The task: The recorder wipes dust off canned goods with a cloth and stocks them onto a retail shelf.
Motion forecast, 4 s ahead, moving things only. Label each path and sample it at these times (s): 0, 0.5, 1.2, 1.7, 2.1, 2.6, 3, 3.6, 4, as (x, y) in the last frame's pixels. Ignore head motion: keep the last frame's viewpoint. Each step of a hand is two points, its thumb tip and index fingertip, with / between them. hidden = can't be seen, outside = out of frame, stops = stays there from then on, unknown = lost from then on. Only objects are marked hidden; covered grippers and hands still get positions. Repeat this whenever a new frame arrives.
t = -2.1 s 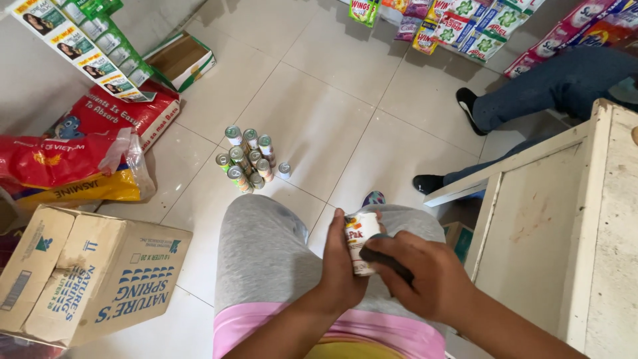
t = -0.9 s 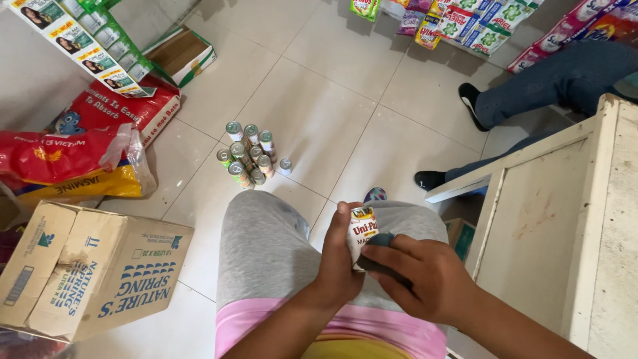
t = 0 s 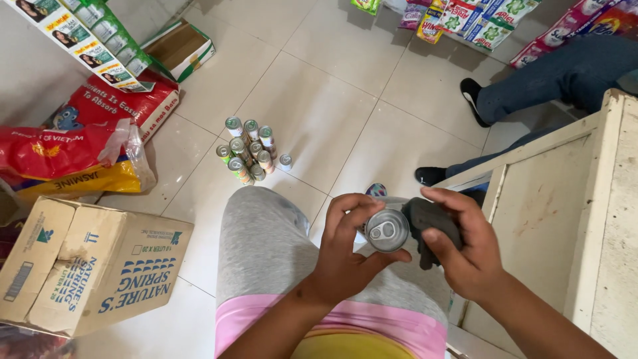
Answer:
white Uni-Pak mackerel can: (386, 229) (380, 224) (408, 289) (389, 238) (391, 241) (375, 231) (363, 219) (353, 223) (355, 219)
dark grey and blue cloth: (431, 227) (434, 226) (388, 262) (422, 233) (420, 232) (411, 232) (432, 218) (372, 253) (365, 264)
left hand: (408, 259)/(381, 204) (405, 253)/(379, 198) (431, 307)/(429, 272) (416, 260)/(398, 209) (418, 265)/(396, 215) (405, 255)/(383, 211) (342, 199)/(363, 191) (332, 199)/(365, 208) (336, 201)/(366, 207)
right hand: (431, 231)/(431, 196) (431, 246)/(426, 205) (417, 261)/(391, 241) (419, 251)/(423, 211) (426, 245)/(421, 214) (411, 253)/(416, 221) (419, 231)/(422, 206) (383, 270)/(374, 243) (366, 278)/(360, 255)

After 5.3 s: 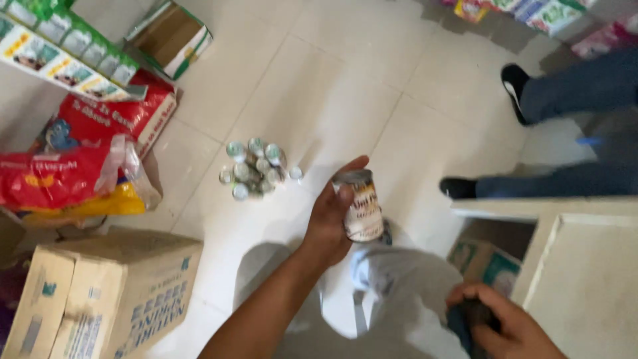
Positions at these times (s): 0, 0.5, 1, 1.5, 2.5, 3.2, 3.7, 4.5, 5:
white Uni-Pak mackerel can: (360, 205) outside hidden hidden hidden hidden hidden hidden hidden
dark grey and blue cloth: (471, 321) outside hidden hidden hidden hidden hidden hidden hidden
left hand: (345, 186)/(364, 165) outside unknown
right hand: (475, 323)/(456, 292) (593, 135)/(599, 141) unknown

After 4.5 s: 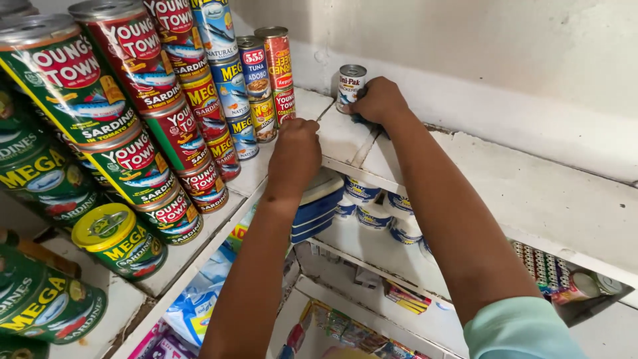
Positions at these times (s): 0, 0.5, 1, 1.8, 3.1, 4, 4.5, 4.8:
white Uni-Pak mackerel can: (350, 89) (355, 86) (360, 84) (329, 81) hidden hidden hidden hidden
dark grey and blue cloth: (361, 106) (367, 102) (368, 102) (370, 225) outside outside outside outside
left hand: (310, 137)/(317, 125) (316, 134)/(321, 131) (319, 132)/(325, 130) (364, 235)/(353, 198) outside outside outside outside
right hand: (345, 111)/(362, 102) (351, 113)/(368, 105) (349, 106)/(369, 99) (365, 195)/(360, 189) outside outside outside outside

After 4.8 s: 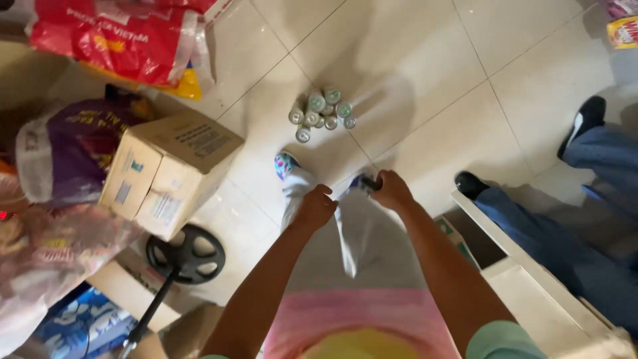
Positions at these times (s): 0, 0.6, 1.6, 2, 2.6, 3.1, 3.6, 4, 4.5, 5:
dark grey and blue cloth: (368, 183) (371, 178) (352, 271) outside outside outside outside outside outside outside
white Uni-Pak mackerel can: (350, 123) (350, 123) (340, 272) (316, 324) outside (330, 342) (334, 339) (330, 335) (334, 333) (340, 333)
left hand: (337, 202)/(330, 193) (357, 130)/(346, 105) (340, 290)/(341, 267) (302, 325)/(323, 320) outside (321, 343)/outside (321, 340)/(346, 348) (319, 340)/(343, 345) (320, 339)/(345, 332) (326, 337)/(349, 330)
right hand: (373, 193)/(380, 184) (371, 184)/(374, 176) (353, 279)/(352, 260) outside outside outside outside outside outside outside

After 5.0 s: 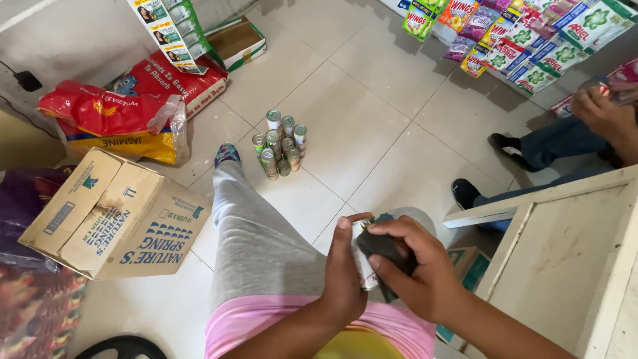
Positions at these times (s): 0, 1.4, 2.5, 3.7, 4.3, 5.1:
dark grey and blue cloth: (387, 254) (371, 264) (375, 257) (387, 256) (372, 268) (373, 277)
white Uni-Pak mackerel can: (364, 254) (354, 246) (356, 262) (373, 276) (356, 258) (356, 264)
left hand: (338, 222)/(371, 218) (321, 221)/(359, 217) (335, 224)/(383, 236) (344, 234)/(388, 242) (329, 228)/(378, 236) (329, 229)/(372, 239)
right hand: (375, 264)/(375, 232) (367, 278)/(352, 251) (370, 265)/(360, 239) (376, 263)/(367, 237) (364, 278)/(352, 254) (364, 288)/(350, 265)

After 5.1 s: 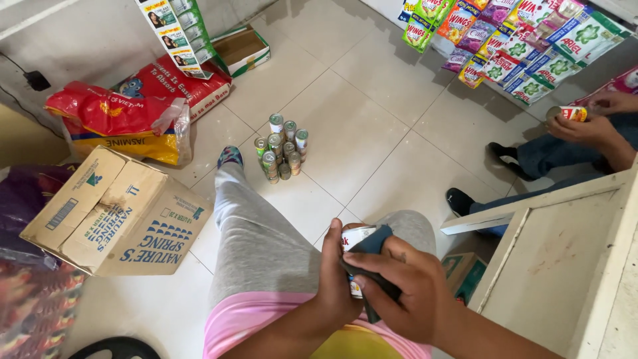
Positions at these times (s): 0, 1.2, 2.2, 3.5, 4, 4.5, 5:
dark grey and blue cloth: (374, 267) (388, 262) (374, 263) (371, 261) (368, 252) (382, 241) (372, 253)
white Uni-Pak mackerel can: (357, 257) (372, 273) (357, 263) (356, 275) (349, 245) (373, 271) (360, 256)
left hand: (331, 223)/(372, 234) (351, 227)/(394, 240) (340, 223)/(389, 234) (335, 231)/(379, 240) (328, 213)/(373, 223) (350, 226)/(387, 229) (338, 222)/(382, 233)
right hand: (365, 278)/(351, 255) (380, 250)/(374, 227) (370, 263)/(364, 240) (361, 256)/(358, 230) (362, 262)/(360, 224) (375, 240)/(377, 220) (364, 256)/(363, 241)

